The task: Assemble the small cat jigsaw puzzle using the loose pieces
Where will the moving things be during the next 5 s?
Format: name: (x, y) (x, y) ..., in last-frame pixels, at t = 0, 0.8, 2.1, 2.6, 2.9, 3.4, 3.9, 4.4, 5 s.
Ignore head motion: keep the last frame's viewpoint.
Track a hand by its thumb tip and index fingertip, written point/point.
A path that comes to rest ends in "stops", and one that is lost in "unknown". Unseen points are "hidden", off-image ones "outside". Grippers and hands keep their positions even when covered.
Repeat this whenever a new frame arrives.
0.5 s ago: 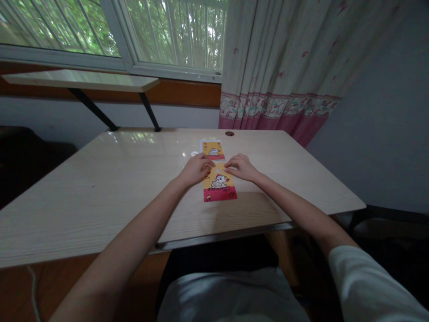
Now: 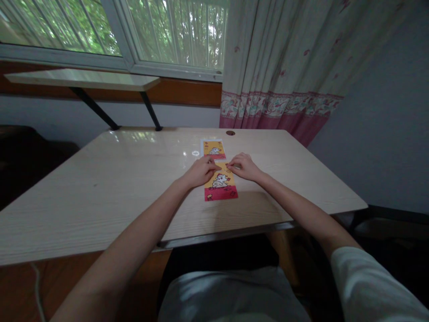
small yellow jigsaw piece: (224, 167) (223, 168) (236, 162) (222, 163) (222, 164) (225, 161) (220, 168) stops
left hand: (213, 170)/(220, 170) (217, 172)/(219, 173) (203, 164)/(207, 163) (220, 166)/(220, 168) (217, 166)/(219, 168) (208, 165)/(210, 162) (208, 169)/(209, 166) stops
right hand: (227, 168)/(227, 168) (226, 172)/(226, 170) (236, 161)/(237, 161) (224, 165)/(225, 163) (224, 166)/(224, 163) (227, 164)/(228, 160) (220, 171)/(221, 169) (219, 174)/(217, 173) (219, 174)/(217, 174)

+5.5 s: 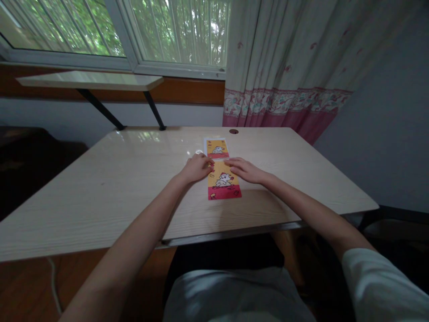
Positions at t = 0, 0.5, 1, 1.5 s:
left hand: (211, 168)/(212, 164) (220, 179)/(221, 167) (223, 186)/(221, 171) (216, 197)/(223, 183)
right hand: (230, 168)/(222, 163) (231, 182)/(226, 167) (232, 194)/(223, 175) (237, 202)/(224, 183)

